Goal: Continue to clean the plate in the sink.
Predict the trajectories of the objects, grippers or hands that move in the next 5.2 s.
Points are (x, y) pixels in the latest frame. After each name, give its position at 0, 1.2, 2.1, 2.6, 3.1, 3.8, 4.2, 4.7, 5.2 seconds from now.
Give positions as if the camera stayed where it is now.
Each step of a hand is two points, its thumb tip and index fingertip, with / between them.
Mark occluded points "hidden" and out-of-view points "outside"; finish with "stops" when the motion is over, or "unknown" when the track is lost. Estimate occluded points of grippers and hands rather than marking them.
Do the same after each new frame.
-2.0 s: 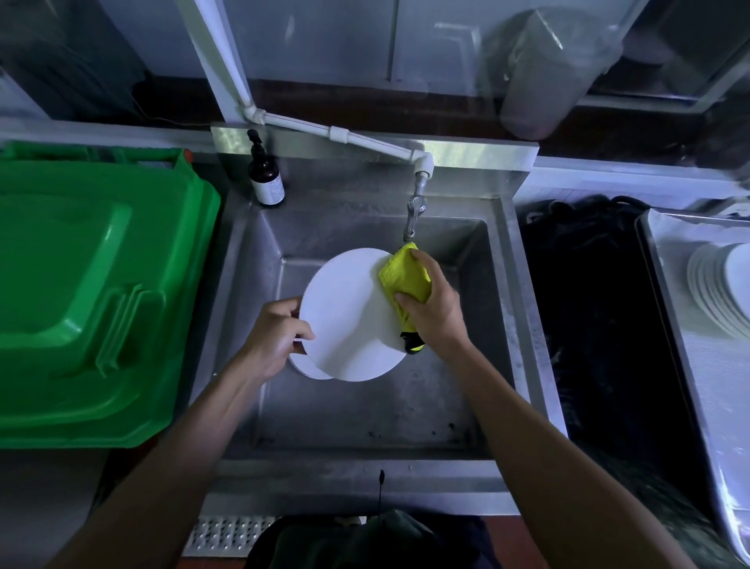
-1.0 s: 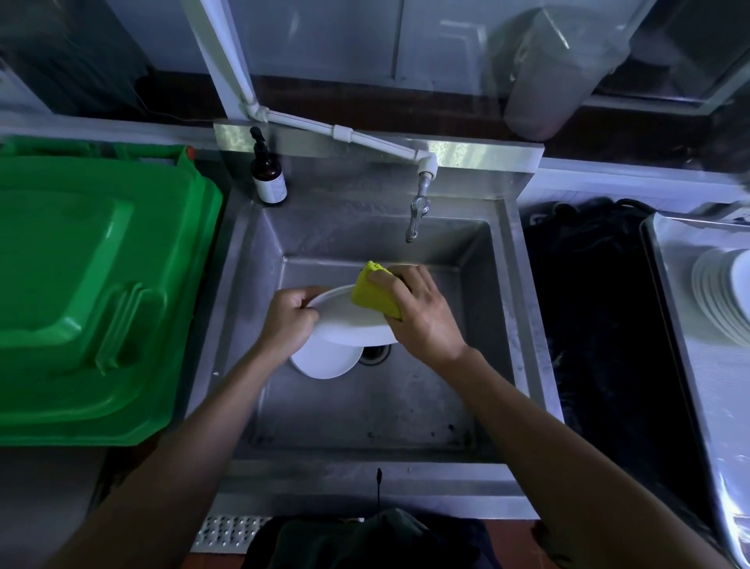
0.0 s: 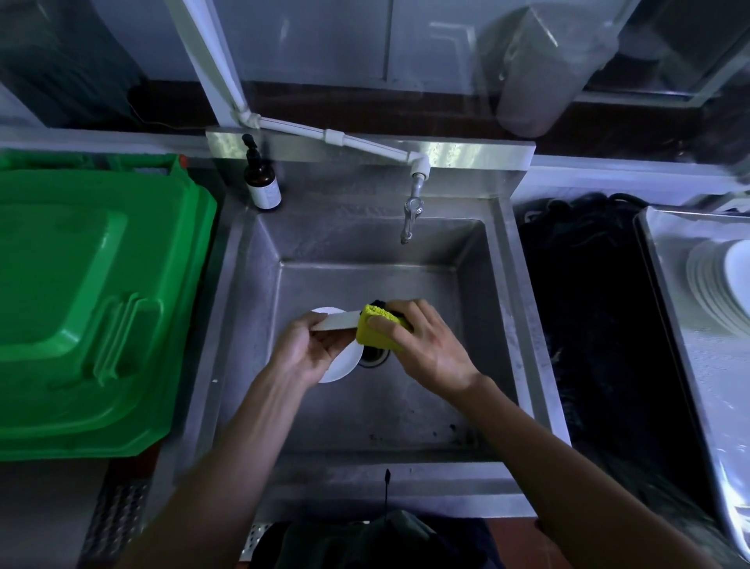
yellow cleaning cloth: (379, 327) (361, 311) (445, 290) (466, 268) (446, 250) (410, 286) (410, 278) (439, 255) (434, 301)
white round plate: (349, 320) (346, 301) (404, 300) (440, 310) (440, 308) (437, 310) (446, 317) (432, 319) (409, 304)
left hand: (331, 319)/(340, 317) (334, 319)/(337, 305) (397, 324)/(398, 307) (429, 339)/(420, 315) (428, 340)/(422, 322) (427, 344)/(417, 319) (428, 347)/(421, 321) (415, 348)/(410, 320) (404, 330)/(398, 313)
right hand: (399, 337)/(374, 312) (357, 329)/(365, 299) (447, 304)/(452, 272) (471, 279)/(470, 246) (454, 270)/(448, 229) (417, 308)/(404, 276) (415, 293)/(403, 262) (441, 268)/(439, 237) (439, 315)/(436, 285)

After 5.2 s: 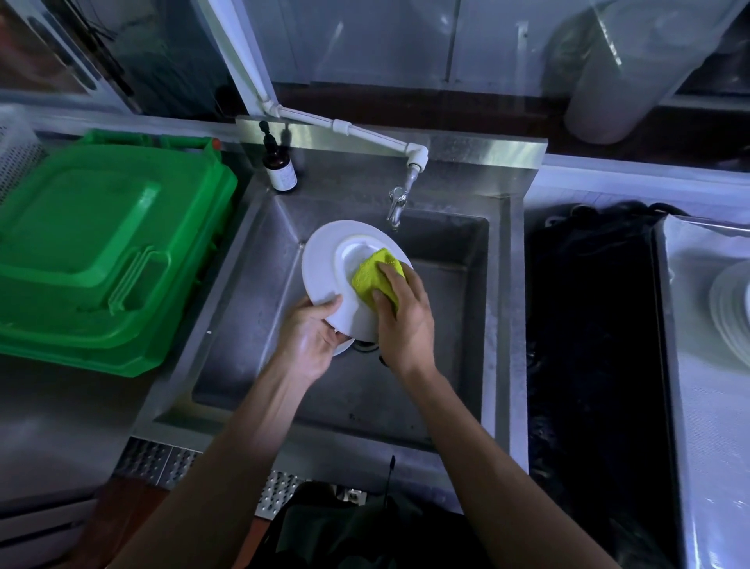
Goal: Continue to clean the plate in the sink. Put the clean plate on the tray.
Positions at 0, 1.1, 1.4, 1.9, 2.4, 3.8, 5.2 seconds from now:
yellow cleaning cloth: (377, 278) (418, 264) (420, 252) (368, 260) (358, 280) (445, 303) outside
white round plate: (357, 279) (364, 291) (382, 312) (390, 324) (376, 307) (380, 275) outside
left hand: (344, 300)/(350, 288) (342, 314)/(349, 296) (353, 332)/(363, 313) (365, 340)/(376, 320) (354, 332)/(362, 310) (349, 301)/(380, 289) outside
right hand: (379, 291)/(383, 263) (419, 272)/(426, 248) (421, 260)/(423, 235) (375, 284)/(373, 246) (363, 305)/(363, 264) (454, 331)/(450, 286) outside

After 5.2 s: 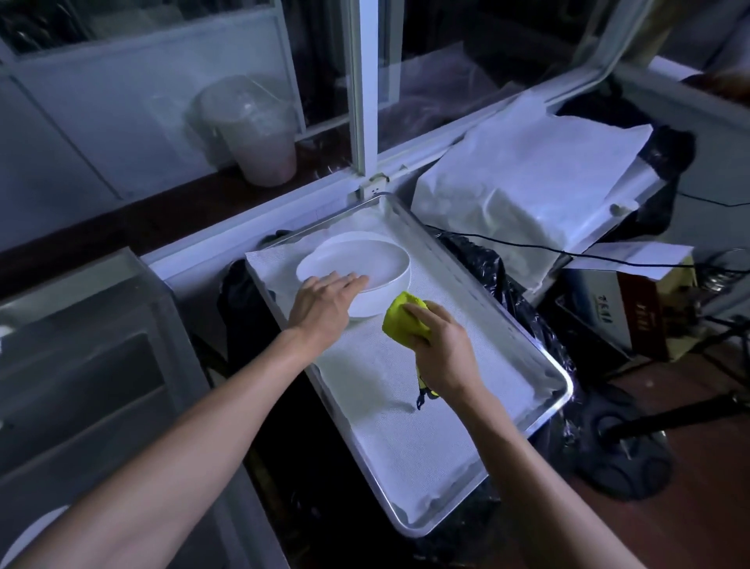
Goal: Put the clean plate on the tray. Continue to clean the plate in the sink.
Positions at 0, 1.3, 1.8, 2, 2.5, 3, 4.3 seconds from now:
yellow cleaning cloth: (405, 320) (402, 335) (324, 350) (235, 380) outside outside (5, 555)
white round plate: (35, 540) (35, 540) (35, 540) (35, 540) (35, 540) (35, 540) (46, 566)
left hand: (330, 302)/(360, 280) (349, 322)/(363, 293) (275, 393)/(280, 378) (195, 449)/(204, 429) outside outside outside
right hand: (416, 339)/(405, 308) (412, 356)/(402, 323) (336, 373)/(321, 336) (254, 404)/(231, 364) outside outside (25, 553)/(1, 544)

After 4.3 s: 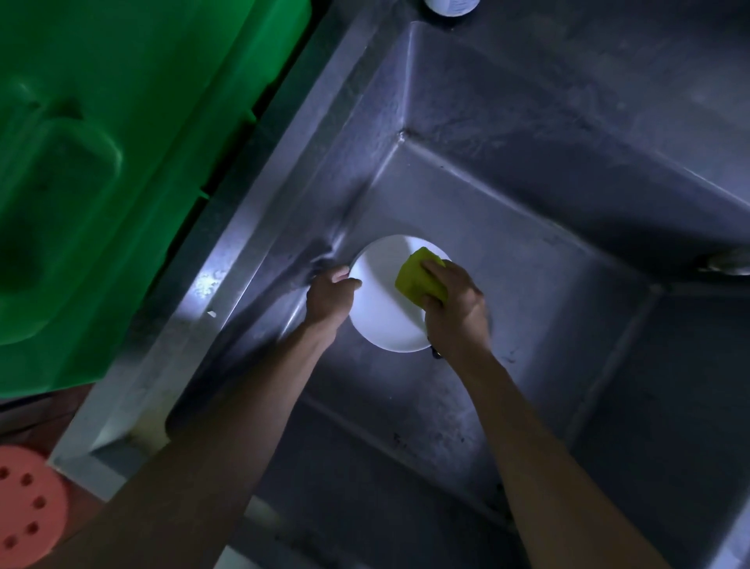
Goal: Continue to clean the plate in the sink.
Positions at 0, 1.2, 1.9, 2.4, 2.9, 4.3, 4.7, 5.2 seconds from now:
yellow cleaning cloth: (421, 278) (438, 309) (506, 365) (508, 508) outside outside outside outside
white round plate: (401, 293) (409, 307) (448, 361) (556, 447) (664, 546) (632, 444) (631, 459) (633, 486)
left hand: (358, 285)/(357, 276) (370, 308)/(369, 304) (399, 383)/(416, 351) (437, 504)/(493, 462) outside (499, 556)/(537, 470) outside/(548, 511) outside
right hand: (433, 302)/(426, 262) (448, 336)/(443, 295) (501, 406)/(517, 347) (515, 564)/(534, 474) outside outside outside outside

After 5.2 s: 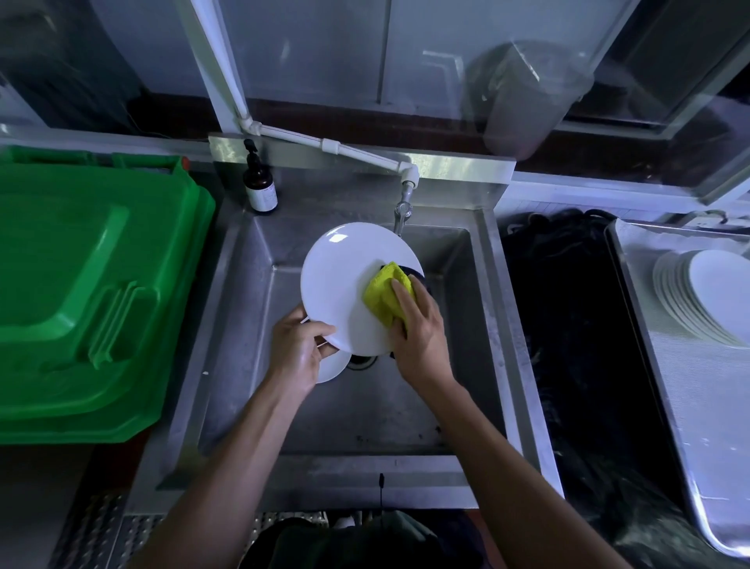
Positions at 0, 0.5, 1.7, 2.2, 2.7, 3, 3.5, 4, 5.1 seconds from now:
yellow cleaning cloth: (388, 293) (390, 259) (328, 293) (366, 254) (370, 297) (339, 306) (376, 306) (391, 289) (370, 278)
white round plate: (362, 289) (375, 309) (383, 318) (368, 317) (363, 302) (356, 295) (345, 296) (345, 300) (344, 317)
left hand: (334, 331)/(337, 308) (338, 344)/(348, 318) (333, 350)/(344, 330) (331, 352)/(339, 327) (334, 342)/(337, 316) (330, 343)/(336, 309) (317, 341)/(318, 314) (311, 349)/(316, 326) (301, 326)/(321, 304)
right hand: (402, 323)/(399, 284) (405, 286)/(396, 248) (332, 318)/(327, 283) (378, 275)/(374, 243) (376, 322)/(375, 285) (346, 334)/(344, 295) (380, 329)/(386, 297) (386, 309)/(407, 271) (387, 301)/(374, 253)

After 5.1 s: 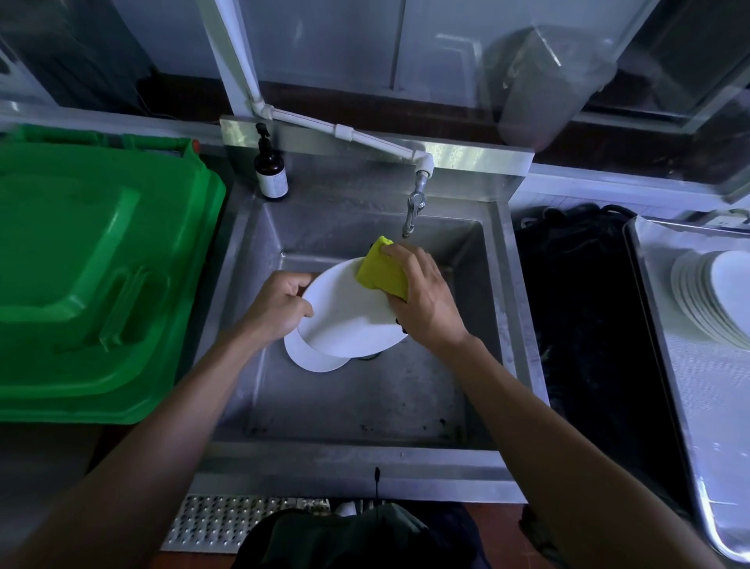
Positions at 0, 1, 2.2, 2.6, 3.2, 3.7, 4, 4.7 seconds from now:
yellow cleaning cloth: (383, 270) (375, 294) (348, 300) (387, 292) (403, 270) (353, 265) (332, 289) (372, 255)
white round plate: (355, 309) (349, 298) (336, 285) (339, 284) (365, 313) (376, 321) (367, 312) (364, 321)
left hand: (311, 315)/(332, 295) (326, 294)/(343, 300) (321, 300)/(330, 288) (324, 304)/(330, 289) (345, 342)/(350, 321) (353, 333)/(360, 317) (349, 332)/(353, 317) (340, 339)/(349, 321)
right hand: (399, 293)/(388, 245) (396, 300)/(372, 273) (340, 317)/(350, 284) (382, 304)/(395, 275) (401, 280)/(409, 252) (359, 287)/(352, 248) (341, 311)/(329, 270) (369, 266)/(374, 239)

